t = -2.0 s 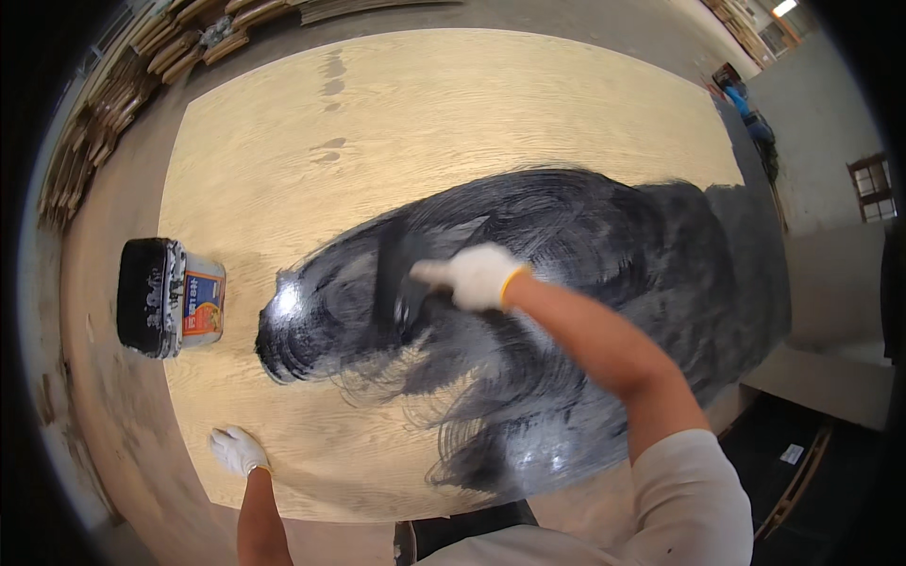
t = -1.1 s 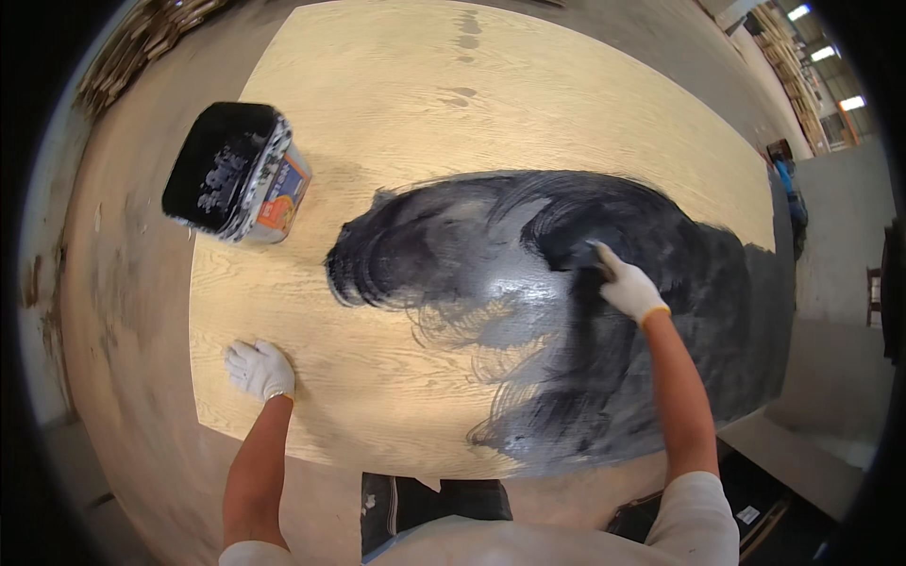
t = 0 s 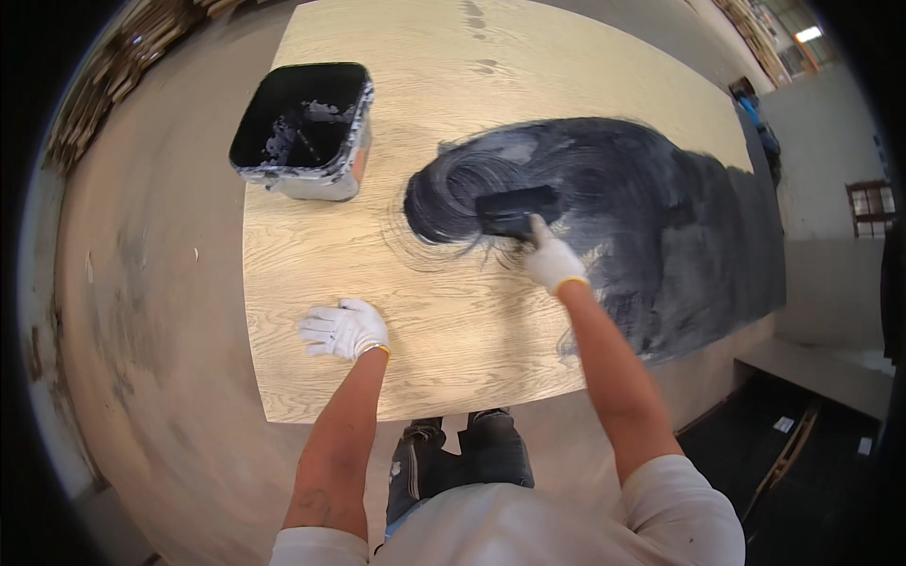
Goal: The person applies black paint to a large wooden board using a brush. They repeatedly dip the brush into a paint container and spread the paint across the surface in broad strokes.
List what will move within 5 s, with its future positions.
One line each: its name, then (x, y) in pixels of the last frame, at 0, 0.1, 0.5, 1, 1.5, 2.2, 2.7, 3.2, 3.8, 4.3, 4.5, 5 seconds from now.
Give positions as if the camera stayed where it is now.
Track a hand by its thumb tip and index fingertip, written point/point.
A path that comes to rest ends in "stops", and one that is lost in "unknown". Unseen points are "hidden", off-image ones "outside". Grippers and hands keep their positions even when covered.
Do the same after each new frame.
wide black paint brush: (518, 212) (477, 251) (515, 261) (545, 231) (549, 294) (577, 297) (584, 309) (632, 357) (516, 388) (505, 385) (490, 386) (546, 382)
left hand: (342, 302)/(307, 311) (338, 305)/(303, 315) (332, 306)/(299, 314) (331, 304)/(297, 313) (330, 302)/(299, 313) (327, 302)/(296, 311) (327, 299)/(298, 310) (326, 292)/(299, 304) (401, 385)/(391, 381) (502, 409)/(500, 416) (491, 416)/(470, 422) (545, 412)/(523, 422)
right hand: (536, 261)/(533, 226) (521, 291)/(510, 254) (562, 290)/(554, 254) (553, 275)/(554, 242) (582, 324)/(579, 293) (595, 329)/(597, 297) (585, 350)/(592, 320) (623, 392)/(635, 364) (515, 431)/(525, 393) (525, 461)/(520, 436) (575, 448)/(575, 428) (635, 411)/(633, 396)

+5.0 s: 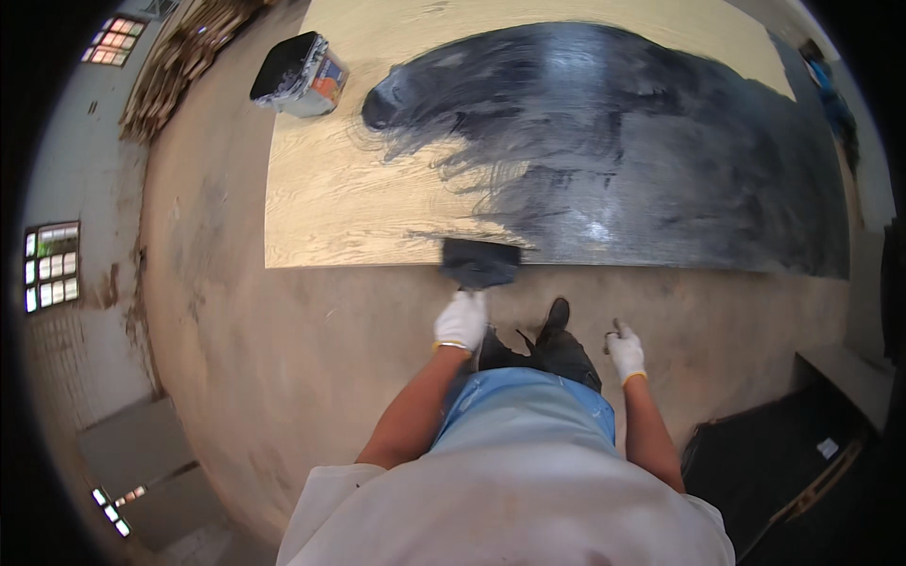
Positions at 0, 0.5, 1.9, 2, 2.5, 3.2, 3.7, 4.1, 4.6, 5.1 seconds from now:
wide black paint brush: (480, 263) (431, 271) (454, 267) (488, 263) (498, 251) (495, 242) (442, 233) (504, 246) (563, 249) (569, 247)
left hand: (472, 292)/(457, 304) (454, 294)/(448, 310) (461, 294)/(454, 310) (484, 292)/(473, 306) (497, 278)/(488, 291) (490, 266)/(480, 280) (457, 258)/(453, 269) (510, 266)/(496, 279) (563, 271)/(551, 280) (581, 267)/(578, 285)
right hand: (610, 334)/(614, 318) (644, 316)/(646, 298) (618, 319)/(619, 298) (615, 319)/(615, 298) (627, 319)/(626, 295) (625, 328)/(626, 305) (621, 325)/(622, 303) (610, 326)/(612, 304) (617, 336)/(617, 316) (594, 290)/(593, 274)

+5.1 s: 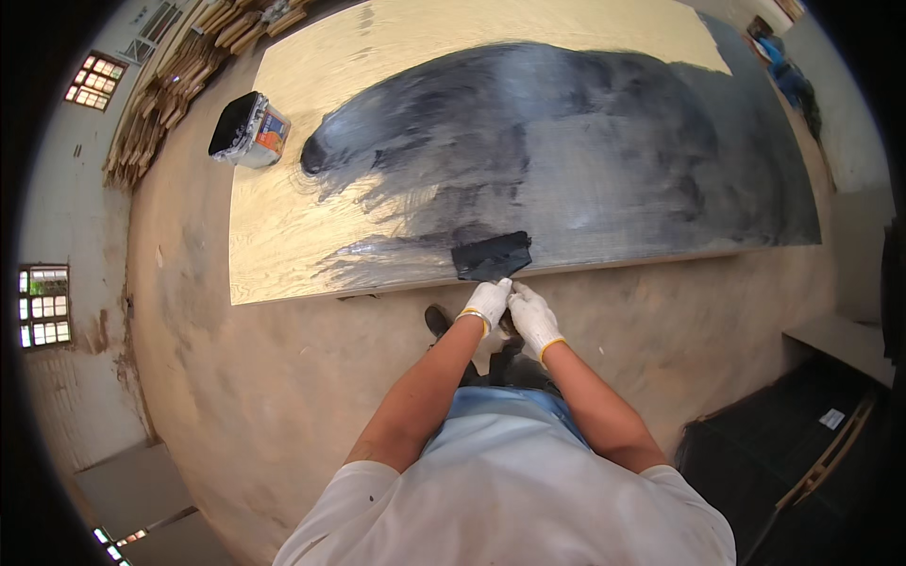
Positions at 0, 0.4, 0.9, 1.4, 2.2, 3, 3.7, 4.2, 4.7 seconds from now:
wide black paint brush: (493, 259) (515, 256) (380, 247) (480, 269) (417, 274) (478, 271) (515, 270) (513, 265) (482, 271)
left hand: (508, 277)/(510, 296) (486, 300)/(493, 312) (305, 324)/(316, 331) (257, 315)/(267, 321) (229, 294)/(236, 299) (245, 318)/(251, 323) (252, 313)/(257, 320) (260, 309)/(265, 316) (256, 317)/(262, 323)
right hand: (515, 297)/(520, 283) (531, 295)/(543, 275) (401, 276)/(411, 263) (490, 298)/(499, 297) (410, 304)/(424, 305) (485, 297)/(503, 299) (518, 299)/(530, 298) (526, 301)/(539, 301) (487, 308)/(498, 305)

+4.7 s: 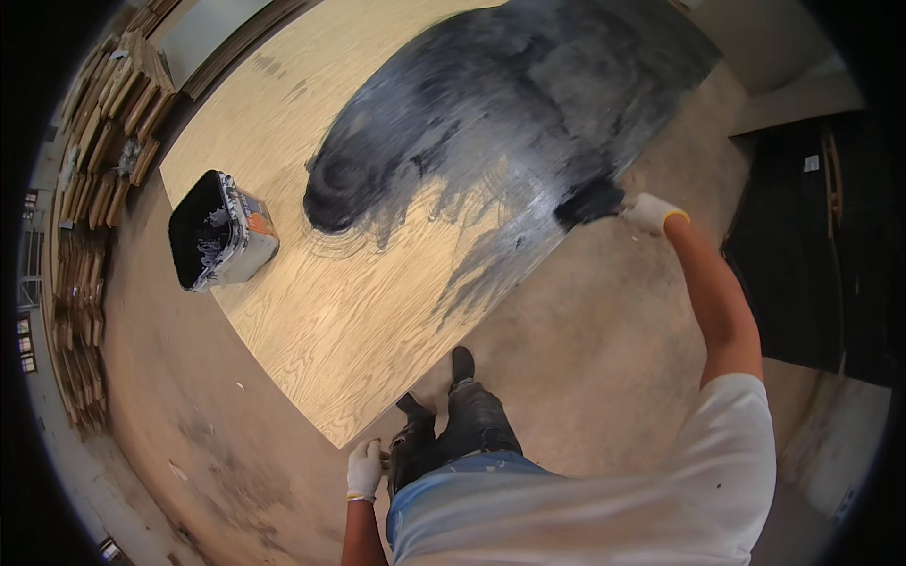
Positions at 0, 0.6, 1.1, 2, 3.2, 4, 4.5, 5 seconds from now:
wide black paint brush: (590, 204) (555, 220) (448, 352) (486, 299) (422, 259) (226, 246) (247, 225) (208, 228)
square paint bucket with orange and blue label: (222, 231) (222, 231) (222, 231) (213, 231) (212, 239) (222, 273) (216, 262) (215, 246)
left hand: (377, 440)/(383, 441) (360, 438)/(367, 440) (368, 448)/(373, 448) (220, 280)/(238, 275) (207, 274)/(218, 265) (218, 310)/(227, 298) (210, 298)/(220, 291) (207, 280)/(218, 269)
right hand: (623, 225)/(619, 221) (580, 244)/(584, 235) (486, 377)/(488, 354) (493, 336)/(508, 311) (446, 292)/(446, 260) (239, 272)/(248, 266) (263, 252)/(273, 245) (223, 253)/(232, 242)

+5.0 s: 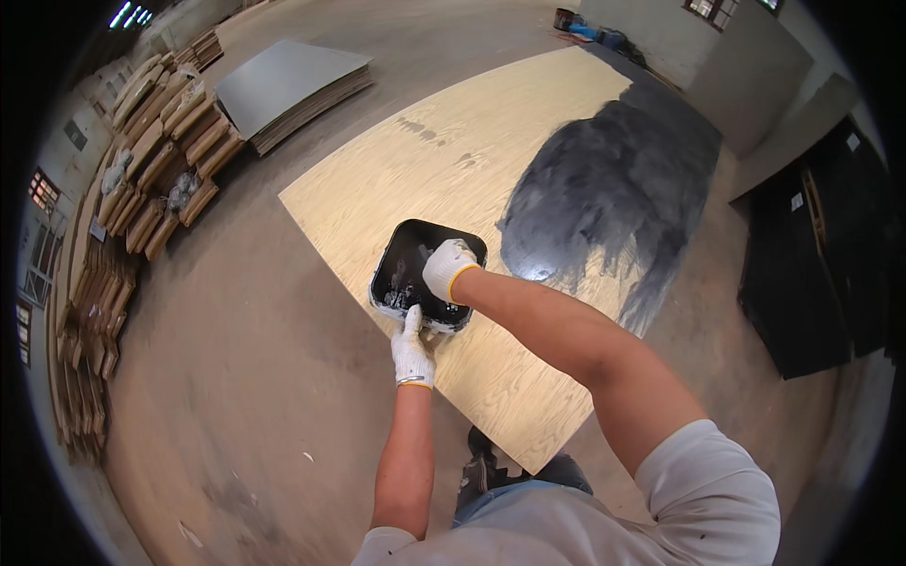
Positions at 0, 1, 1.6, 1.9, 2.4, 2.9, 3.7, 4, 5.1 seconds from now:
wide black paint brush: (422, 258) (404, 231) (412, 223) (450, 219) (625, 271) (608, 301) (521, 440) (578, 378) (552, 435)
square paint bucket with orange and blue label: (428, 276) (393, 247) (390, 241) (383, 234) stops
left hand: (416, 308)/(414, 303) (380, 271)/(388, 269) (370, 264)/(380, 264) (360, 255)/(370, 254) (361, 370)/(373, 371) (367, 464)/(371, 470) (362, 461)/(362, 461) (335, 453)/(334, 451) (333, 424)/(330, 424)
right hand: (445, 283)/(447, 276) (446, 253)/(425, 235) (442, 256)/(437, 233) (477, 271)/(482, 239) (627, 291)/(629, 282) (597, 331)/(599, 323) (510, 474)/(531, 456) (574, 406)/(587, 389) (530, 455)/(554, 445)

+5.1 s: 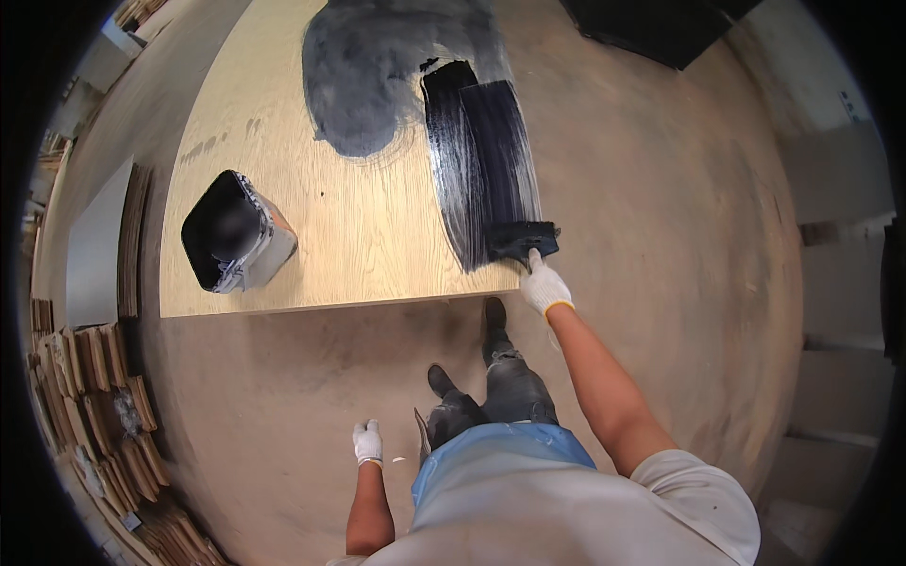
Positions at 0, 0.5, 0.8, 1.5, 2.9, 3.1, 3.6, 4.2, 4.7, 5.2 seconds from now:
wide black paint brush: (524, 242) (461, 294) (450, 284) (510, 297) (415, 309) (449, 306) (405, 274) (454, 78) (458, 63) (423, 72)
left hand: (373, 419)/(372, 422) (372, 420)/(369, 421) (359, 417)/(358, 416) (356, 412)/(353, 411) (361, 433)/(358, 433) (353, 427)/(351, 426) (317, 347)/(313, 349) (279, 300)/(265, 326) (283, 292)/(281, 314) (278, 301)/(274, 325)
right hand: (524, 274)/(534, 248) (468, 334)/(476, 303) (466, 313)/(466, 294) (503, 342)/(520, 312) (424, 353)/(438, 318) (446, 349)/(463, 316) (427, 315)/(429, 282) (465, 93)/(466, 84) (472, 80)/(468, 64) (450, 82)/(448, 72)

